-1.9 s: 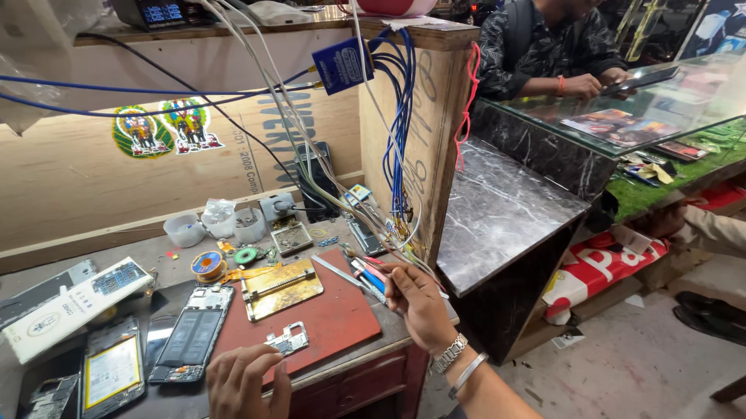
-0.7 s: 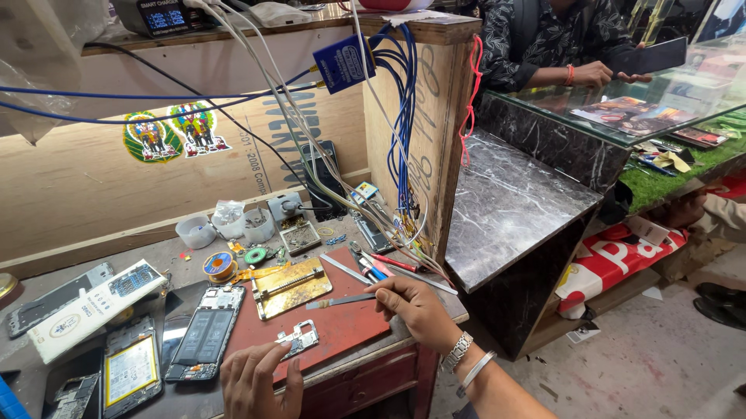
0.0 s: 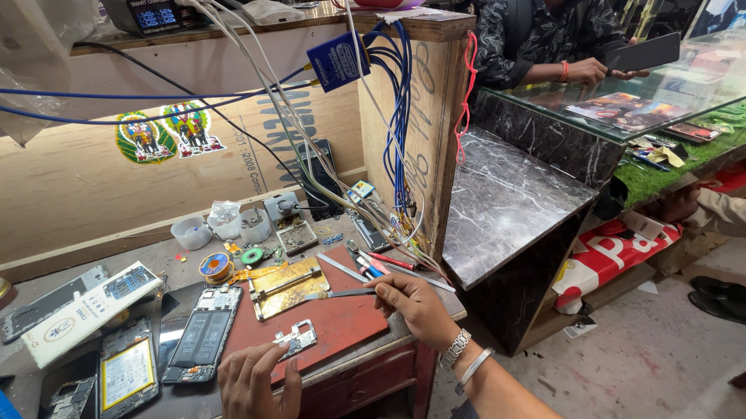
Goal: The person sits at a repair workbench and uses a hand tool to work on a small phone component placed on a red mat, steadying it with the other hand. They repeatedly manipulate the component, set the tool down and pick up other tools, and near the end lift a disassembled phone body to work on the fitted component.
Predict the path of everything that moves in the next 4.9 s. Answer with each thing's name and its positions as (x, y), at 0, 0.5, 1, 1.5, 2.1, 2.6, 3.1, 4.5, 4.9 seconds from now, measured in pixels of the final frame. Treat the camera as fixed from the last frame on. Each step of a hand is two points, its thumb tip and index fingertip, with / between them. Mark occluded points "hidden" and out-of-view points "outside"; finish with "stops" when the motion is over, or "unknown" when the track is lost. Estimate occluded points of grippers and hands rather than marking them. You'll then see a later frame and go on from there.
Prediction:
slim metal scalpel: (349, 292) (358, 289) (345, 314) (340, 330) (340, 337) stops
left hand: (292, 360)/(281, 345) (292, 360)/(281, 345) (301, 361)/(278, 342) (299, 358)/(290, 347) (305, 363)/(297, 352) (301, 362)/(296, 353) (303, 359)/(298, 350) (301, 360)/(292, 360) (304, 360)/(290, 366)
right hand: (381, 287)/(367, 290) (382, 286)/(368, 286) (374, 309)/(363, 304) (367, 325)/(355, 318) (366, 325)/(357, 321) (365, 327)/(356, 323) (366, 326)/(357, 320) (364, 338)/(355, 323) (361, 331)/(356, 320)

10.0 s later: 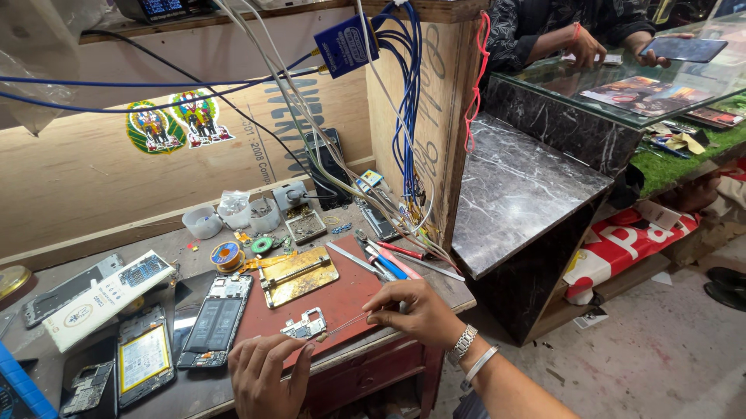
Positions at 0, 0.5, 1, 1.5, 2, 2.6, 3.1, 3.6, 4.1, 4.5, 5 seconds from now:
slim metal scalpel: (349, 322) (348, 321) (347, 319) (348, 306) (347, 321) (347, 328) stops

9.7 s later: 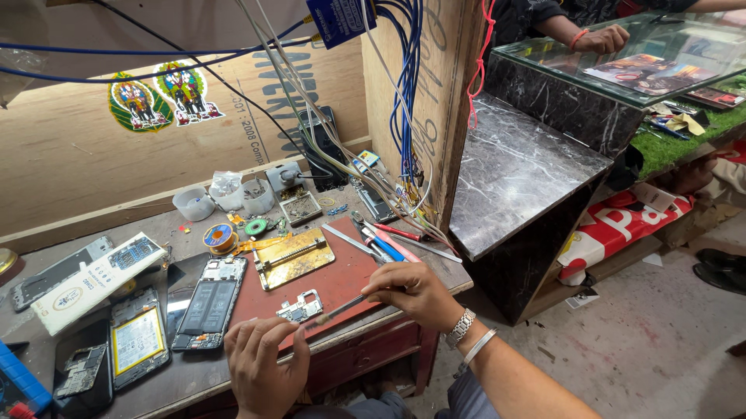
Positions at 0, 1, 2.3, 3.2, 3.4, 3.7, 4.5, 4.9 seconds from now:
slim metal scalpel: (346, 305) (344, 307) (378, 258) (378, 271) (378, 271) (376, 274) stops
right hand: (373, 299)/(366, 293) (368, 307)/(361, 292) (390, 264)/(388, 251) (385, 274)/(385, 267) (383, 273)/(385, 266) (384, 275)/(383, 268) (385, 279)/(384, 272) (383, 281)/(383, 273)

